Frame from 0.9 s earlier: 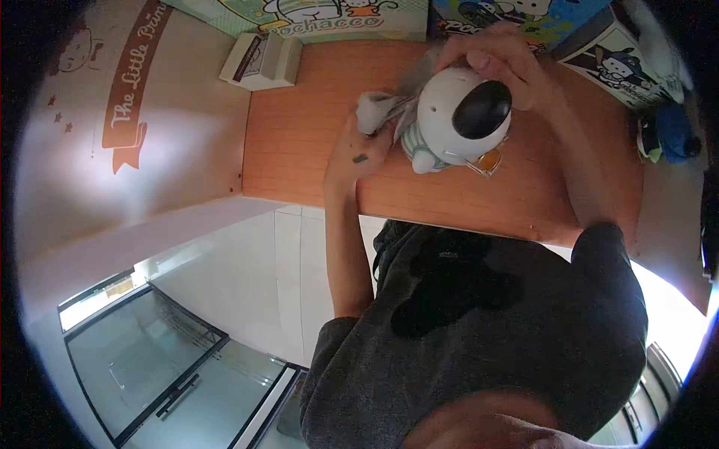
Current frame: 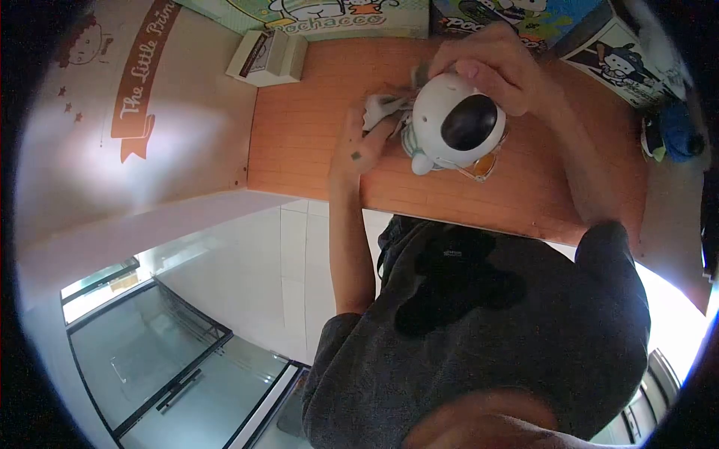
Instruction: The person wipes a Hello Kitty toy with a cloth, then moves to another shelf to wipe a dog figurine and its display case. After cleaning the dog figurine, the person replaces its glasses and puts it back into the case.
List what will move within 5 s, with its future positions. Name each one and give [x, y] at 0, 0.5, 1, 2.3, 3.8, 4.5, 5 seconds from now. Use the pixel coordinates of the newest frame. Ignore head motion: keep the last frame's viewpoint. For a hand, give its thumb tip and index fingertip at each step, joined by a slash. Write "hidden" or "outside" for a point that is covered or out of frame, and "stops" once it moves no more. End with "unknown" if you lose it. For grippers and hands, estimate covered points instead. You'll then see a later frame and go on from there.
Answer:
grey wiping cloth: [388, 108] [385, 107] [384, 116] [380, 130] stops
left hand: [391, 113]/[393, 99] [401, 105]/[399, 110] [406, 119]/[409, 115] [386, 96]/[402, 116] stops
right hand: [463, 71]/[443, 77] [467, 85]/[445, 83] [481, 84]/[449, 80] [474, 75]/[446, 75] [476, 76]/[445, 77] [470, 72]/[446, 76] [470, 70]/[445, 76]

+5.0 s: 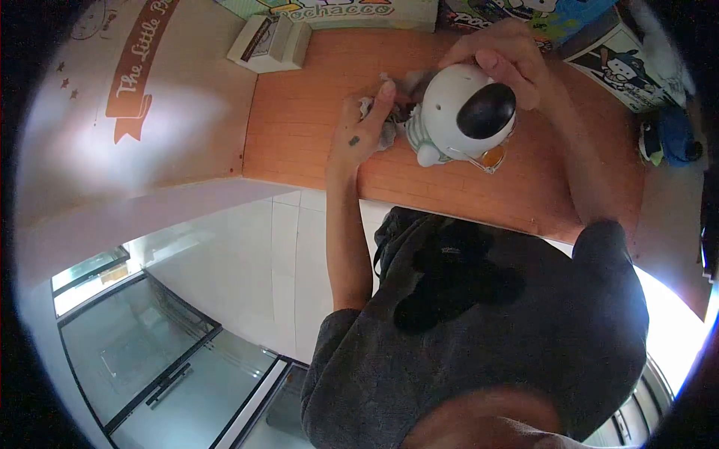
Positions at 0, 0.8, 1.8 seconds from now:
right hand: [483, 60]/[455, 67] [483, 60]/[456, 67] [462, 52]/[467, 59]

